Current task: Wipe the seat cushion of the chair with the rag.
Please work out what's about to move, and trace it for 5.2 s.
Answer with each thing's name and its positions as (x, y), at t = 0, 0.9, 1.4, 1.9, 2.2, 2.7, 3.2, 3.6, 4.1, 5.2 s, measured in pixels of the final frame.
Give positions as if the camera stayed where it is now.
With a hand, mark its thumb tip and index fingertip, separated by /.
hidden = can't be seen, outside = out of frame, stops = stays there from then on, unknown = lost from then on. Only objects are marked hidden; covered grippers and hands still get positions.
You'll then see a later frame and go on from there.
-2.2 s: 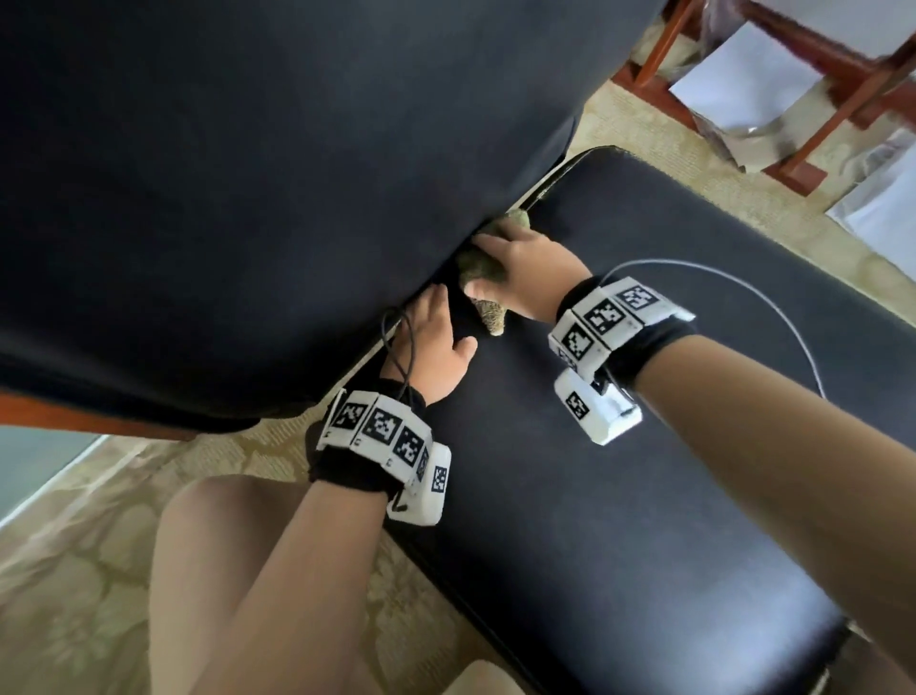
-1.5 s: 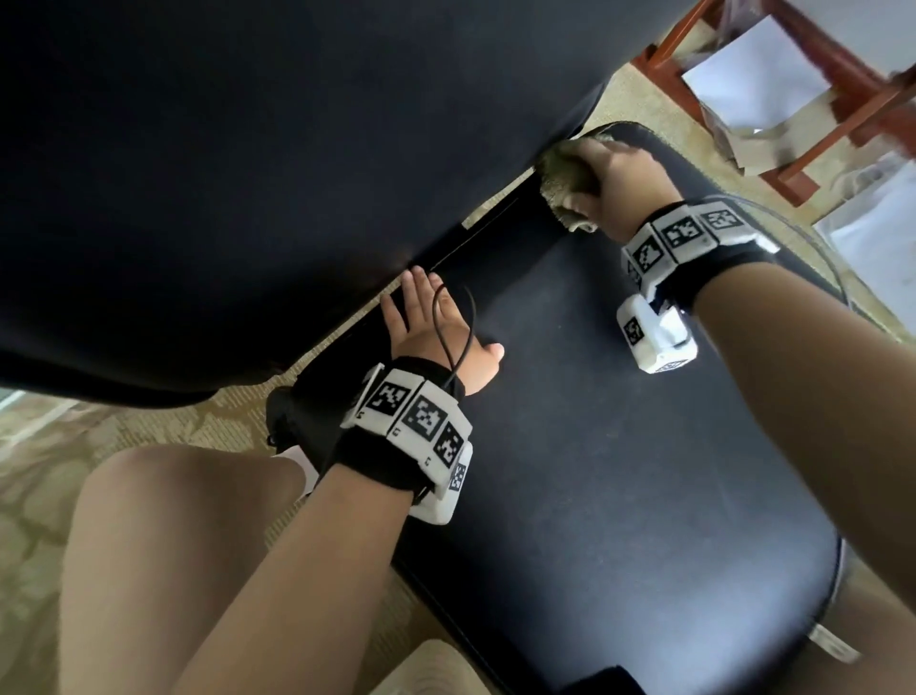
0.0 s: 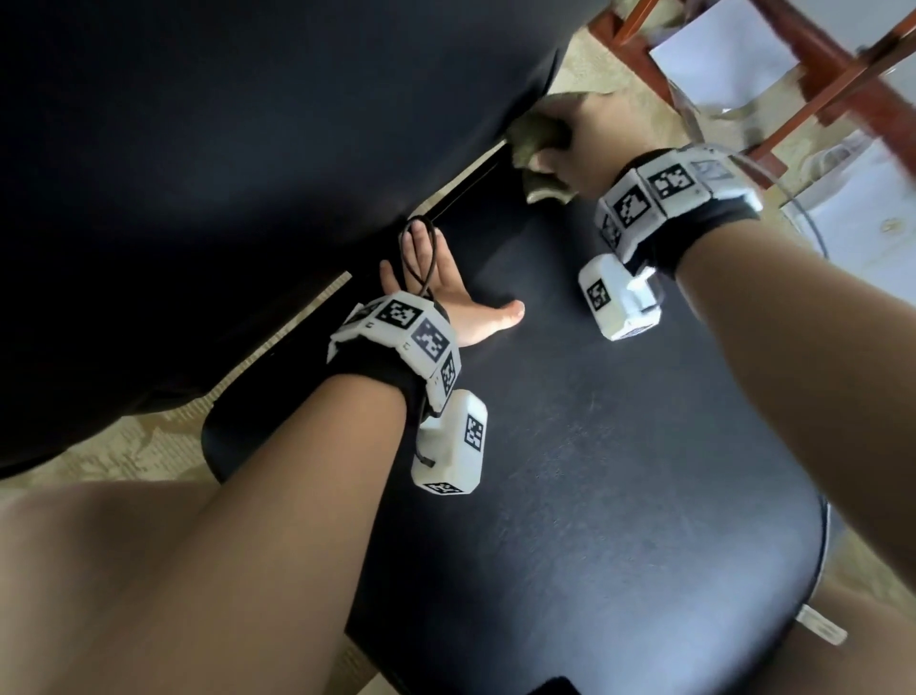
olive green rag: (538, 148) (521, 170) (595, 106) (497, 194) (515, 172) (542, 174) (607, 115) (696, 161) (715, 167) (721, 109)
black leather swivel chair: (558, 401) (558, 401) (558, 401) (558, 401) (558, 401) (558, 401) (561, 385) (561, 382) (579, 382) (627, 384)
left hand: (525, 303)/(428, 228) (527, 302)/(432, 223) (527, 305)/(435, 225) (528, 303)/(431, 227) (526, 304)/(435, 224) (531, 304)/(440, 218) (539, 295)/(455, 211) (549, 296)/(476, 203) (558, 296)/(508, 193) (552, 296)/(499, 197)
right hand: (539, 152)/(530, 115) (506, 156)/(553, 112) (582, 112)/(604, 97) (484, 208)/(483, 164) (503, 176)/(510, 137) (531, 178)/(526, 132) (635, 107)/(611, 74) (699, 154)/(702, 138) (710, 155)/(731, 119) (725, 90)/(753, 52)

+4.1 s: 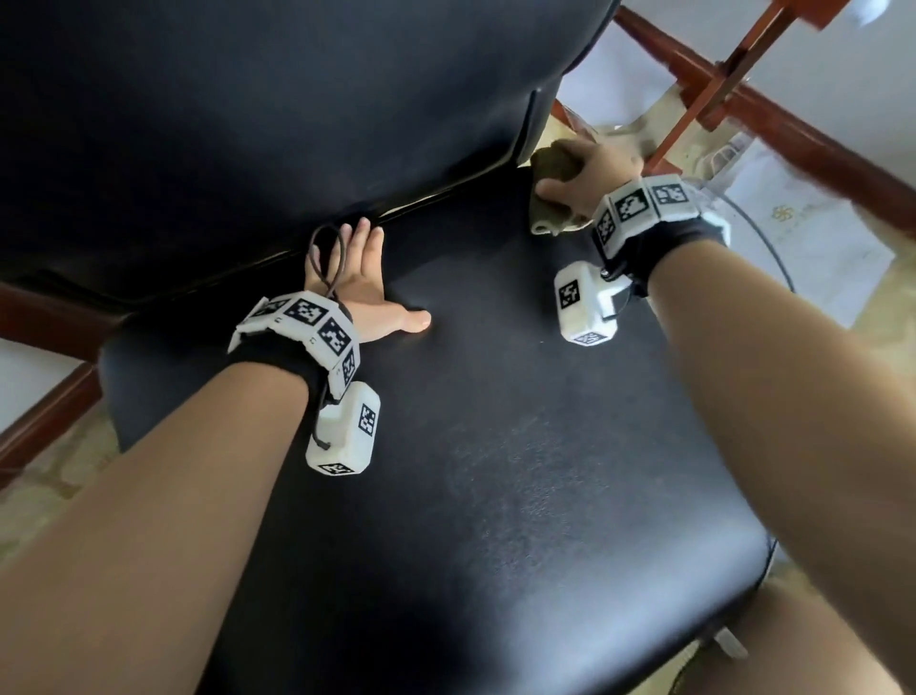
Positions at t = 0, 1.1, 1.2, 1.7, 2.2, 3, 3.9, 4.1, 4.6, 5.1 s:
olive green rag: (554, 182) (541, 132) (528, 135) (577, 162) (600, 235) (616, 238) (626, 277) (600, 244) (639, 299) (626, 248)
left hand: (430, 315)/(371, 226) (425, 316)/(363, 230) (426, 315)/(362, 230) (451, 326)/(399, 244) (480, 325)/(404, 252) (482, 322)/(410, 260) (479, 320)/(404, 267) (480, 320)/(407, 258) stops
right hand: (543, 172)/(561, 139) (534, 116)/(557, 82) (517, 131)/(539, 93) (575, 147)/(600, 100) (609, 247)/(605, 207) (613, 243)/(615, 207) (627, 294)/(617, 247) (603, 246)/(599, 203) (636, 317)/(631, 267) (623, 252)/(620, 211)

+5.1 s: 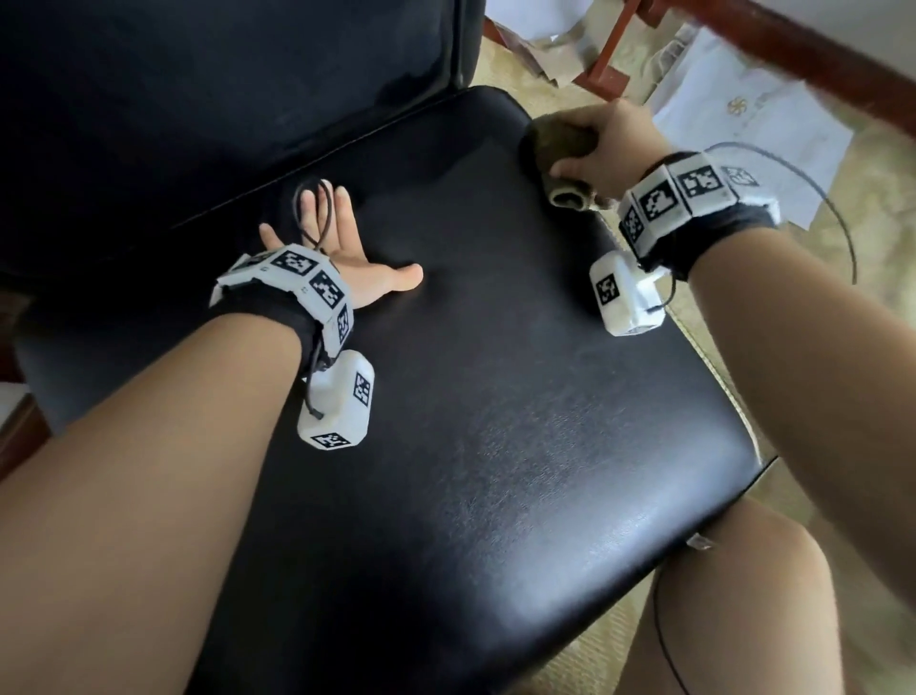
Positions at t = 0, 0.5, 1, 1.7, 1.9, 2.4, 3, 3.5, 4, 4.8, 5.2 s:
olive green rag: (561, 158) (539, 138) (595, 221) (601, 237) (639, 298) (661, 344) (642, 281) (686, 329) (590, 191) (611, 184) (699, 214)
black leather swivel chair: (405, 327) (405, 327) (405, 327) (405, 327) (405, 327) (405, 327) (398, 359) (408, 359) (436, 349) (427, 354) (429, 355)
left hand: (420, 264)/(334, 207) (423, 270)/(336, 196) (428, 268)/(341, 200) (428, 270)/(343, 192) (428, 273)/(345, 189) (544, 371)/(499, 267) (543, 349)/(485, 256) (542, 346)/(486, 261) (517, 293)/(431, 227) (505, 274)/(414, 220) (501, 269)/(405, 224)
right hand: (557, 163)/(549, 117) (537, 146)/(532, 95) (599, 245)/(581, 190) (604, 253)/(588, 200) (642, 320)/(622, 260) (658, 362)/(645, 304) (647, 302)/(630, 249) (684, 346)/(671, 292) (598, 194)/(583, 145) (624, 188)/(605, 145) (698, 230)/(689, 181)

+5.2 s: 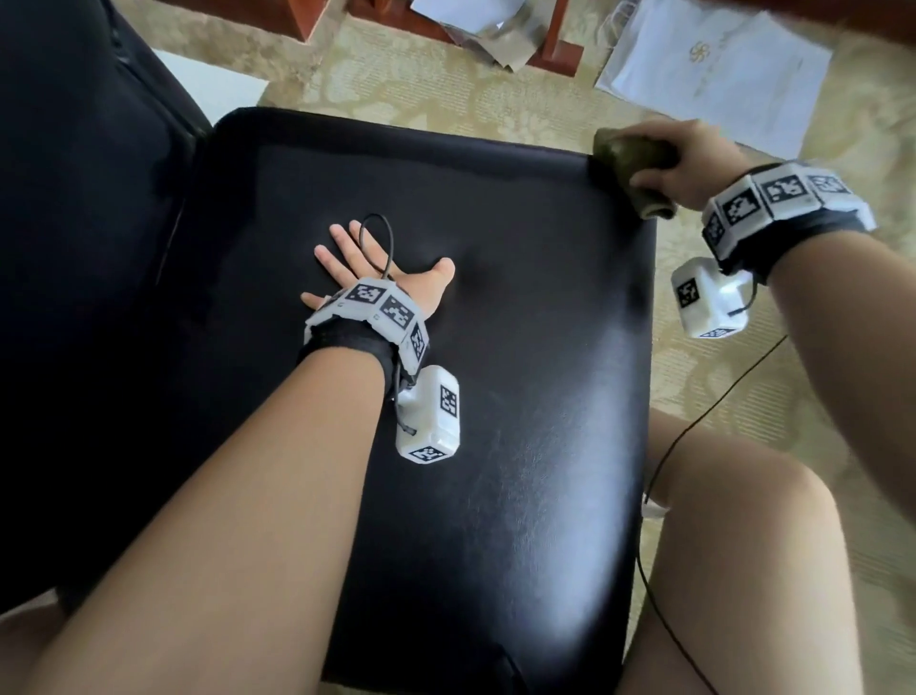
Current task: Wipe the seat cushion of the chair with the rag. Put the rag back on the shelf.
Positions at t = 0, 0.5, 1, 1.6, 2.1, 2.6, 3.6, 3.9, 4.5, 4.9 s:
olive green rag: (633, 166) (575, 165) (668, 191) (680, 212) (666, 190) (661, 187) (443, 165) (176, 100) hidden hidden
left hand: (445, 256)/(349, 231) (452, 245)/(354, 250) (442, 264)/(350, 224) (464, 239)/(357, 252) (451, 255)/(352, 248) (444, 265)/(358, 227) (348, 219)/(354, 227) outside/(184, 183) unknown
right hand: (634, 183)/(617, 136) (580, 180)/(562, 125) (660, 192)/(674, 154) (673, 203)/(680, 185) (658, 170)/(669, 166) (658, 162)/(673, 145) (437, 174)/(409, 112) (163, 132)/outside unknown

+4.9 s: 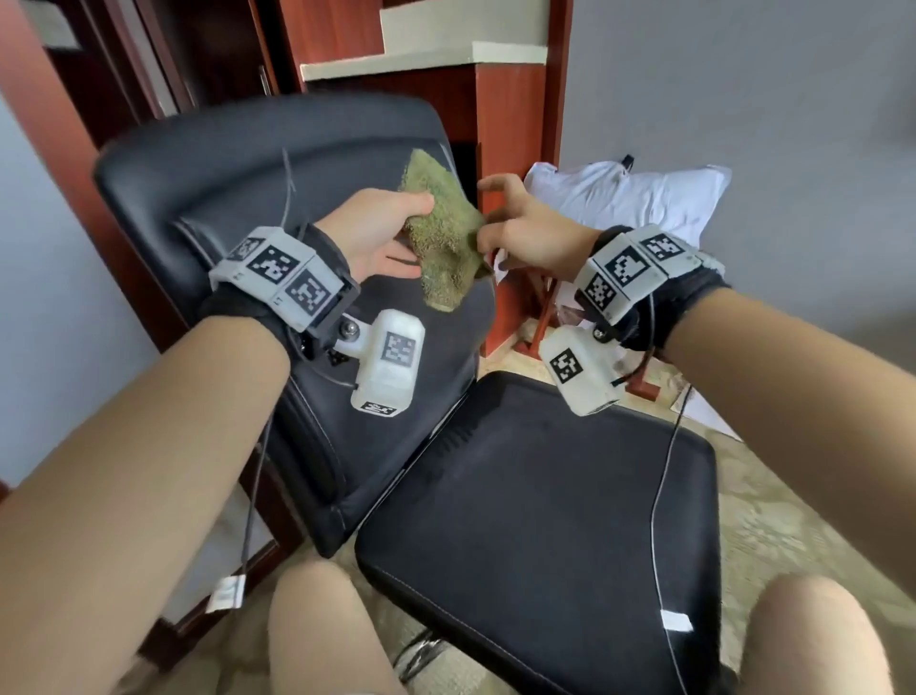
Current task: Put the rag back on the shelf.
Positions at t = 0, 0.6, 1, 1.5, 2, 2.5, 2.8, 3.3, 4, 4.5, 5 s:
olive green rag: (442, 229) (408, 77) outside outside outside (633, 2) (641, 1) outside outside outside (401, 29)
left hand: (434, 200)/(437, 212) outside/(402, 18) outside outside outside outside outside outside outside outside outside
right hand: (479, 244)/(476, 190) (421, 26)/(421, 30) outside outside outside outside outside outside outside outside outside

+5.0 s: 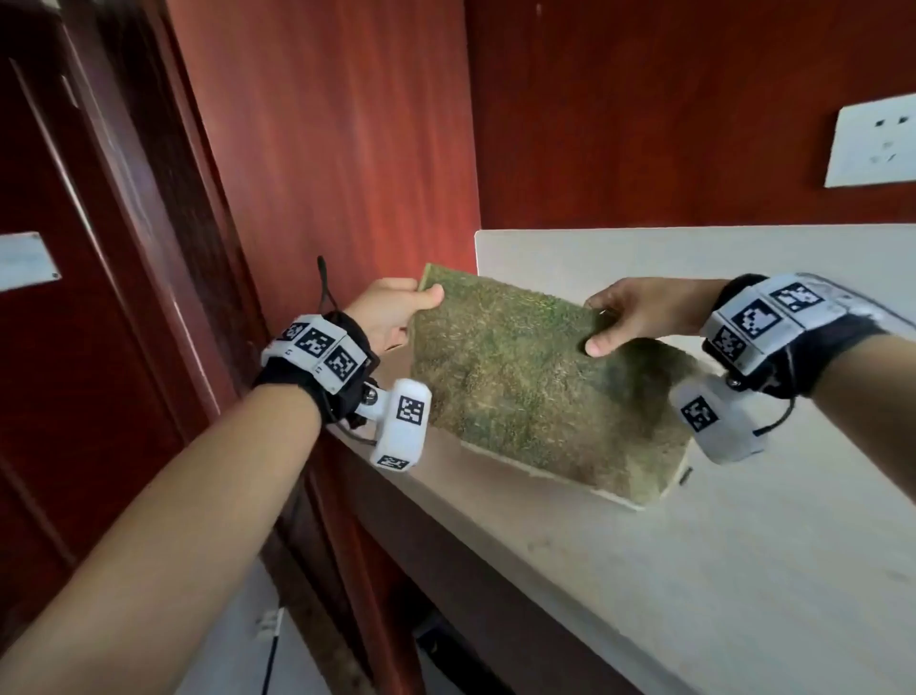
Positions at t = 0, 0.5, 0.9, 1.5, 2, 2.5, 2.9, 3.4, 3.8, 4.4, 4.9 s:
olive green rag: (548, 384) (516, 435) (524, 439) (535, 433) (530, 428) (513, 437) (514, 438) (514, 437) (526, 435) (566, 442) (579, 452)
left hand: (445, 293)/(451, 296) (388, 413)/(405, 409) (449, 381)/(459, 381) (456, 381)/(459, 377) (452, 379)/(456, 372) (398, 421)/(399, 413) (402, 406)/(410, 411) (431, 397)/(432, 401) (533, 355)/(529, 360) (538, 386)/(539, 386) (542, 452)/(561, 426)
right hand: (580, 353)/(587, 347) (566, 456)/(543, 456) (599, 413)/(600, 400) (620, 416)/(627, 407) (617, 406)/(611, 398) (623, 474)/(612, 459) (606, 443)/(614, 448) (623, 459)/(618, 431) (586, 360)/(581, 375) (595, 421)/(610, 437) (645, 461)/(649, 462)

